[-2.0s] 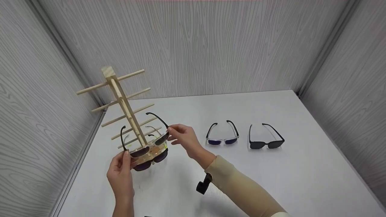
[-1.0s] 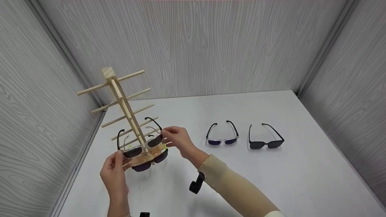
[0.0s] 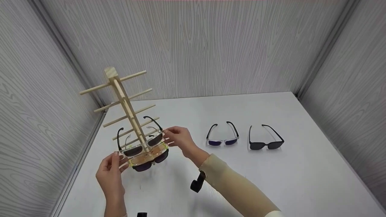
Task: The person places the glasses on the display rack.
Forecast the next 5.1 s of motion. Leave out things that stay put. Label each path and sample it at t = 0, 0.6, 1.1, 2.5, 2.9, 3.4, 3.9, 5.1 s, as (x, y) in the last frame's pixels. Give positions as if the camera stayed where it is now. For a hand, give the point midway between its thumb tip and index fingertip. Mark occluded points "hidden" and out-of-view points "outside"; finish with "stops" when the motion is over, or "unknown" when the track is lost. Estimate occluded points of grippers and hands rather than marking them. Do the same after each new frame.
left hand: (116, 149) (121, 156) (131, 160) (158, 161) (165, 161) (174, 160) (185, 159) (200, 149)
right hand: (161, 129) (170, 135) (177, 142) (199, 152) (204, 153) (213, 153) (223, 152) (236, 143)

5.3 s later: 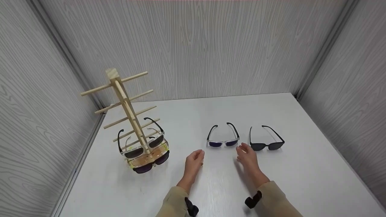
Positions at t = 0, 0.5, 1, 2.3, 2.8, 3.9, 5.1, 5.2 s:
clear-framed sunglasses with blue-purple lenses: (223, 142) (223, 142) (223, 142) (223, 143) (221, 146) (221, 152) (217, 155) (217, 156)
left hand: (200, 148) (202, 144) (204, 141) (207, 138) (204, 139) (203, 145) (197, 149) (196, 150)
right hand: (236, 143) (236, 141) (236, 138) (234, 137) (233, 139) (234, 145) (229, 145) (228, 145)

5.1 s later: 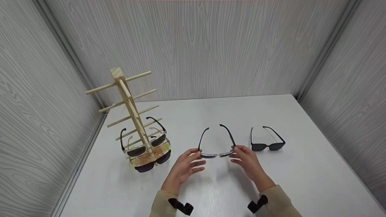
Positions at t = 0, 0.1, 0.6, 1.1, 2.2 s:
clear-framed sunglasses with blue-purple lenses: (218, 155) (218, 155) (214, 156) (210, 153) (194, 142)
left hand: (198, 148) (197, 149) (195, 150) (189, 149) (173, 143)
right hand: (230, 145) (230, 145) (228, 144) (223, 140) (207, 126)

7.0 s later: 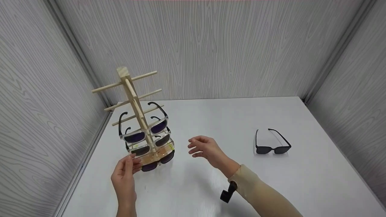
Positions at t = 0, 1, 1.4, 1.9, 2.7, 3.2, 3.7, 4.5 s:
left hand: (130, 152) (161, 158) (171, 159) (188, 158) (210, 154) (223, 151) (233, 149) (245, 148)
right hand: (188, 138) (216, 152) (231, 158) (242, 159) (263, 160) (276, 157) (289, 154) (291, 148)

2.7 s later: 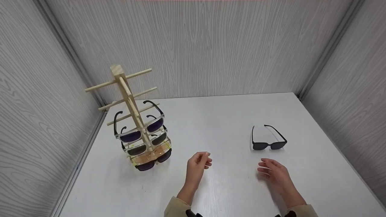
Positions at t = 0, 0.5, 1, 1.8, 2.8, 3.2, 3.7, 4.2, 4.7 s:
black sunglasses: (269, 145) (269, 145) (269, 145) (269, 145) (270, 144) (270, 145) (268, 147) (266, 150) (264, 152)
left hand: (207, 151) (220, 148) (230, 146) (242, 145) (250, 141) (253, 141) (249, 142) (247, 145) (244, 147)
right hand: (260, 156) (272, 152) (285, 149) (287, 143) (285, 139) (283, 139) (282, 142) (280, 144) (277, 146)

